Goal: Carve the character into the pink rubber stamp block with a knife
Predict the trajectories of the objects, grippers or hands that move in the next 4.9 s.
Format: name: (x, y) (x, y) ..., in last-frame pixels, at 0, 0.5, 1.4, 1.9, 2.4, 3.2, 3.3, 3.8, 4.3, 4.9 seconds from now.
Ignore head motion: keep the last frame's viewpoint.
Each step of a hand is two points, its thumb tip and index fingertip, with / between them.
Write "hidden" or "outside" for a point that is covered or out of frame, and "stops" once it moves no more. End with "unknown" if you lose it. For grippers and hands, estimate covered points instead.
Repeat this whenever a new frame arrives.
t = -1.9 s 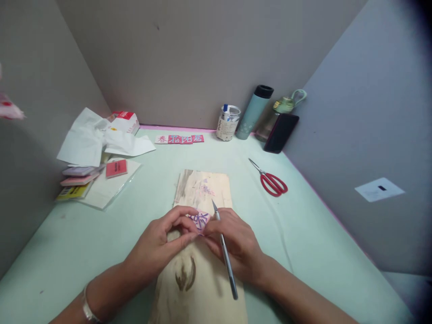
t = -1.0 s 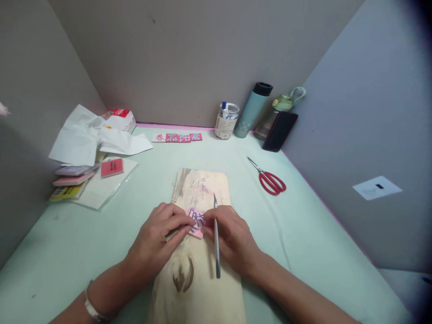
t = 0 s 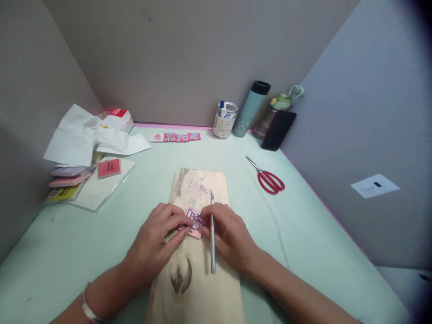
silver craft knife: (213, 233) (212, 233) (216, 233) (217, 233) (222, 231) (213, 234) (213, 235) (245, 212) (237, 213) (244, 218)
left hand: (185, 225)/(194, 226) (187, 226)/(199, 223) (186, 226)/(200, 223) (188, 227)/(201, 222) (191, 231)/(196, 233) (181, 221)/(183, 207) (186, 229)/(186, 202) (186, 227)/(186, 204) (187, 228)/(187, 205) (189, 233)/(191, 211)
right hand: (202, 224)/(202, 224) (202, 224)/(201, 224) (209, 224)/(205, 225) (207, 222)/(205, 224) (213, 219)/(211, 221) (201, 230)/(199, 224) (199, 232)/(199, 225) (223, 204)/(211, 209) (217, 206)/(215, 209) (221, 208)/(213, 210)

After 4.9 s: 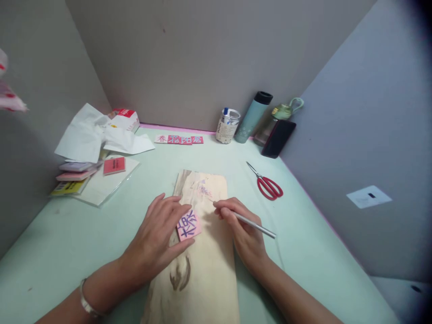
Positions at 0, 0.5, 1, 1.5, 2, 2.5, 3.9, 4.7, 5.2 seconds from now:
silver craft knife: (244, 219) (234, 219) (235, 220) (233, 224) (233, 224) (237, 223) (205, 222) stops
right hand: (222, 209)/(214, 210) (212, 214)/(212, 220) (207, 217)/(216, 223) (206, 219)/(214, 225) (206, 218)/(215, 227) (216, 209)/(211, 212) (226, 110)/(229, 107) (229, 109)/(231, 106) unknown

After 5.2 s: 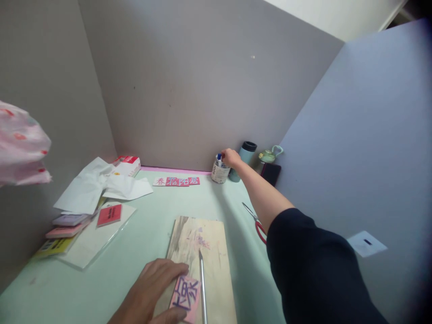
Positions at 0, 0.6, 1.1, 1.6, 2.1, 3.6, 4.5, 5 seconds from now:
pink rubber stamp block: (185, 297) (184, 299) (183, 314) (183, 314) (183, 314) (183, 314) (185, 294) (185, 294)
white marker with blue tip: (225, 156) (226, 151) (178, 293) (170, 301) (153, 281) outside (249, 305) outside
translucent marker cap: hidden (232, 142) (196, 270) (264, 218) (197, 293) outside outside outside
left hand: (181, 306)/(186, 272) (171, 281)/(177, 257) (181, 294)/(182, 323) (178, 296)/(176, 323) (162, 280)/(164, 276) (180, 310)/(183, 310) (179, 309)/(188, 266) (180, 310)/(188, 267)

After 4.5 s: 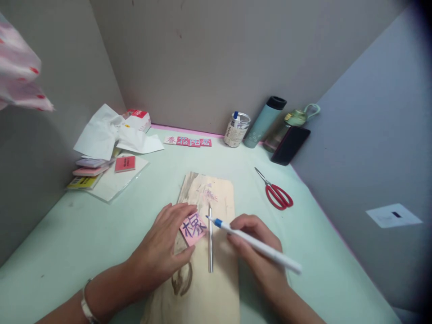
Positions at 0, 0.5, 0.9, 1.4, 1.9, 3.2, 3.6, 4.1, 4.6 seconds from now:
white marker with blue tip: (253, 243) (243, 263) (237, 258) (238, 257) (234, 258) (246, 248) (238, 254) (231, 255) (235, 251)
translucent marker cap: (289, 264) (275, 286) (265, 276) (267, 275) (262, 277) (277, 262) (266, 272) (257, 272) (262, 266)
right hand: (232, 232)/(230, 232) (216, 245)/(211, 251) (212, 242)/(207, 247) (213, 241)/(209, 249) (211, 240)/(207, 247) (219, 231)/(217, 241) (213, 237)/(212, 247) (209, 237)/(207, 246) (212, 236)/(212, 248)

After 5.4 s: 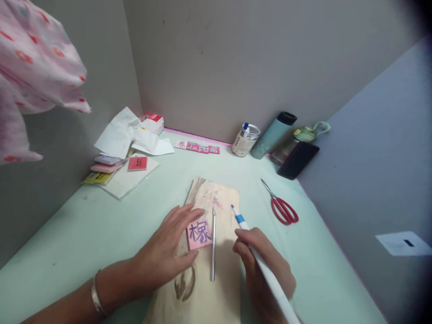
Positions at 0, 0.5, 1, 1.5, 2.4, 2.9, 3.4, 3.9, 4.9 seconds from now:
pink rubber stamp block: (199, 234) (199, 233) (199, 233) (199, 233) (199, 233) (199, 233) (199, 233) (198, 235) (139, 278)
silver craft knife: (213, 245) (213, 245) (213, 245) (213, 245) (213, 245) (213, 245) (213, 245) (212, 235) (187, 259)
white marker with blue tip: (262, 265) (242, 267) (345, 254) (264, 257) (267, 206) (261, 127) (257, 127) hidden hidden
translucent marker cap: (289, 313) (249, 286) (222, 267) (202, 253) (243, 230) hidden hidden hidden hidden
left hand: (189, 242)/(202, 213) (235, 316)/(237, 308) outside (214, 259)/(210, 261) (205, 246)/(205, 227) (179, 201)/(180, 198) (178, 206)/(182, 202) (184, 254)/(200, 218) (138, 312)/(131, 268)
right hand: (239, 240)/(234, 233) (219, 272)/(213, 251) (325, 235)/(302, 224) (261, 246)/(243, 256) (250, 208)/(239, 214) (263, 116)/(266, 114) (258, 116)/(259, 112) (213, 263)/(219, 264) (177, 309)/(186, 294)

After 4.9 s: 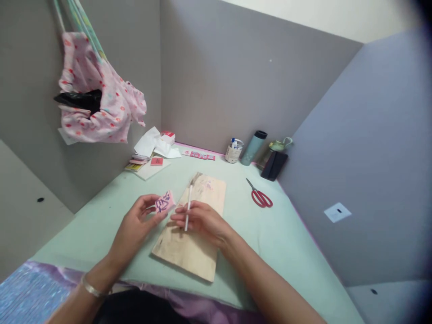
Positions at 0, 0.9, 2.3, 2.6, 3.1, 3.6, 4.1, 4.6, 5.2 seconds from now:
pink rubber stamp block: (164, 202) (185, 234) (183, 239) stops
silver craft knife: (188, 206) (215, 253) (208, 269) (208, 269) (208, 268) (208, 268) stops
left hand: (165, 209)/(160, 200) (184, 241)/(185, 222) (192, 255)/(185, 227) stops
right hand: (184, 209)/(187, 210) (217, 259)/(212, 251) (212, 276)/(203, 266) (211, 275)/(203, 266) (211, 275)/(203, 266) (210, 275)/(205, 262) (210, 275)/(206, 262) (211, 273)/(206, 261) (211, 270)/(207, 258)

